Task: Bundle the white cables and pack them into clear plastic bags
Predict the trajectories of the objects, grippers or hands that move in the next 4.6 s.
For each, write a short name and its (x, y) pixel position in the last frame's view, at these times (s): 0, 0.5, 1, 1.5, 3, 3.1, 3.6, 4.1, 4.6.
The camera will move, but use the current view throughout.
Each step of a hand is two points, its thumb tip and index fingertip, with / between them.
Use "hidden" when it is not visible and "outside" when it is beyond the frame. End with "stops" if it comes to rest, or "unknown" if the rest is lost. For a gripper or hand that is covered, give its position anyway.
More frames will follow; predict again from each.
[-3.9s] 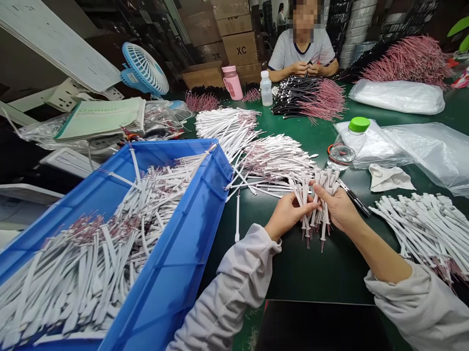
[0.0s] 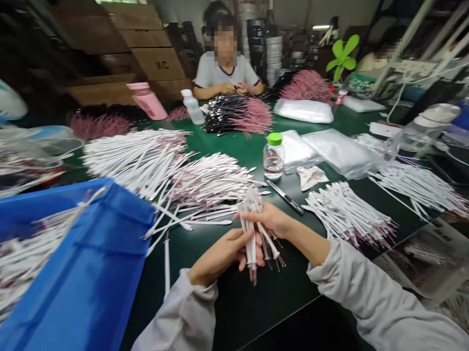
bundle of white cables: (256, 226) (357, 173) hidden hidden hidden hidden hidden hidden hidden
bundle of white cables: hidden hidden hidden hidden (249, 177) (251, 178) (268, 194) (268, 204) (259, 238)
left hand: (260, 230)/(263, 243) (269, 239)/(275, 247) (264, 236)/(275, 237) (262, 240)/(274, 238) (263, 229)/(262, 220) (264, 230)/(268, 230) (242, 217)/(251, 217) (251, 222)/(255, 219) (241, 214)/(266, 238)
right hand: (240, 221)/(243, 225) (343, 187)/(348, 179) (284, 199)/(285, 194) (253, 183)/(251, 179) (232, 186)/(237, 181) (234, 185)/(239, 178) (255, 186)/(263, 175) (251, 209)/(255, 204) (240, 235)/(237, 234)

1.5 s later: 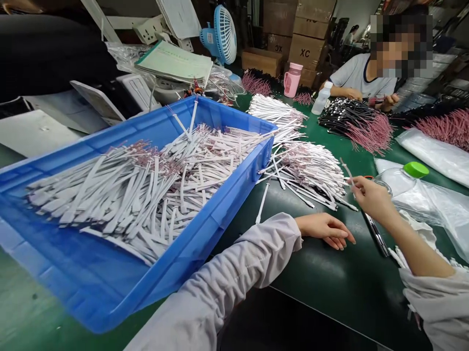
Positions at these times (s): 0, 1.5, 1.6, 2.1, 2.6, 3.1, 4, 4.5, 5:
bundle of white cables: hidden (377, 182) (382, 185) (377, 208) (380, 216) (361, 234) (330, 209) stops
left hand: (357, 238)/(355, 244) (347, 230)/(344, 222) (347, 231)/(345, 233) (337, 207)/(341, 213) (343, 217)/(342, 217) (349, 205)/(361, 239) (354, 219)/(350, 205) (353, 222)/(347, 205) (352, 216)/(348, 205)
right hand: (349, 188)/(345, 183) (357, 179)/(353, 178) (361, 180)/(361, 177) (374, 193)/(383, 189) (365, 208)/(366, 207) (348, 220)/(344, 217) (351, 205)/(346, 199) (352, 204)/(346, 201) (348, 206)/(341, 204)

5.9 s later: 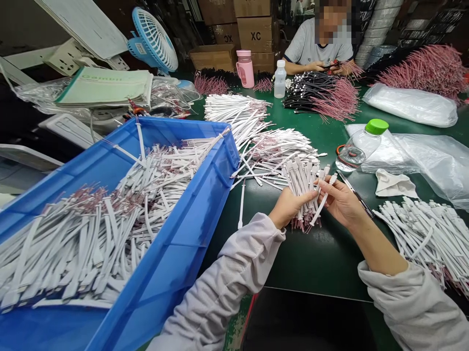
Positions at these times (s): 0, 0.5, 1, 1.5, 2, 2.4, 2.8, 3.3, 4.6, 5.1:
bundle of white cables: (305, 192) (303, 192) (305, 192) (308, 194) (309, 196) (309, 197) (309, 197) (308, 196) (317, 244) (311, 312)
left hand: (320, 191)/(319, 180) (319, 191)/(318, 181) (318, 189)/(316, 185) (318, 189)/(316, 181) (318, 192)/(314, 181) (323, 197)/(319, 182) (318, 192)/(314, 181) (318, 190)/(315, 187) (335, 235)/(331, 230) (334, 345)/(336, 313)
right hand: (321, 182)/(319, 182) (319, 183)/(320, 185) (327, 176)/(326, 182) (318, 183)/(328, 187) (316, 184)/(320, 190) (318, 183)/(316, 185) (317, 183)/(325, 186) (320, 180)/(321, 182) (423, 225)/(449, 226) (376, 177)/(383, 176)

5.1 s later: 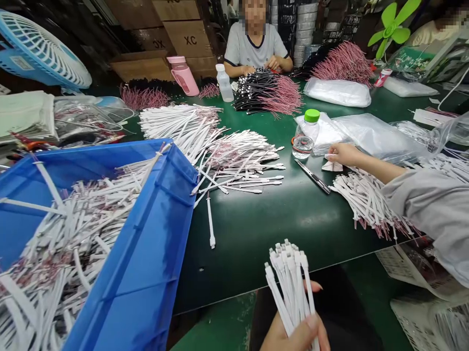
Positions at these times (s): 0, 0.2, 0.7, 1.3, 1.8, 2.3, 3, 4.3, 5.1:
bundle of white cables: (295, 297) (288, 294) (284, 288) (284, 287) (281, 287) (282, 281) stops
white wiping cloth: (333, 163) (335, 139) (308, 119) (314, 118) (335, 136) (319, 120) (292, 263) (301, 278) (353, 204)
clear bottle with green cap: (306, 135) (306, 135) (305, 138) (305, 135) (342, 88) (314, 133) stops
left hand: (315, 317)/(316, 288) (305, 298)/(316, 291) (302, 290)/(310, 285) (302, 287)/(309, 282) (297, 285)/(307, 285) (295, 279)/(311, 284) (297, 280)/(311, 282) (298, 282)/(311, 283) (303, 285)/(313, 293)
right hand: (326, 158)/(331, 156) (339, 128)/(342, 129) (302, 108)/(300, 107) (305, 122)/(313, 110) (347, 101)/(330, 101) (317, 117)/(320, 108) (296, 254)/(294, 256) (295, 266)/(298, 270) (353, 198)/(361, 201)

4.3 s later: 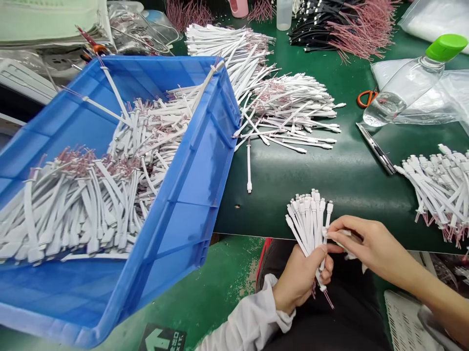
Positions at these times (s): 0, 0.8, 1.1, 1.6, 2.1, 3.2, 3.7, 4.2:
bundle of white cables: (311, 239) (314, 239) (311, 242) (300, 249) (295, 235) stops
white wiping cloth: (347, 244) (436, 190) (391, 198) (353, 232) (353, 213) (334, 251) (327, 242) (327, 244)
left hand: (331, 245)/(342, 250) (338, 249)/(343, 259) (333, 248)/(344, 261) (325, 262)/(324, 267) (320, 250)/(321, 247) (313, 244)/(317, 254) stops
right hand: (331, 231)/(331, 235) (427, 185)/(437, 191) (417, 215)/(411, 205) (333, 255)/(326, 251) (352, 220)/(346, 214) (319, 236)/(321, 239) (317, 237)/(321, 244) (320, 239)/(323, 248)

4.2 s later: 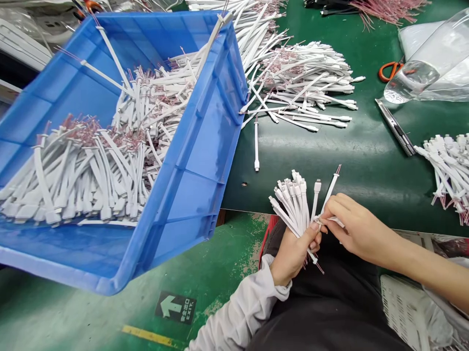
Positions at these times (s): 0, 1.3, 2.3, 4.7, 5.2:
white wiping cloth: (335, 223) (336, 226) (345, 230) hidden hidden
right hand: (327, 218)/(331, 227) (328, 220)/(333, 229) (330, 219)/(326, 219) outside unknown

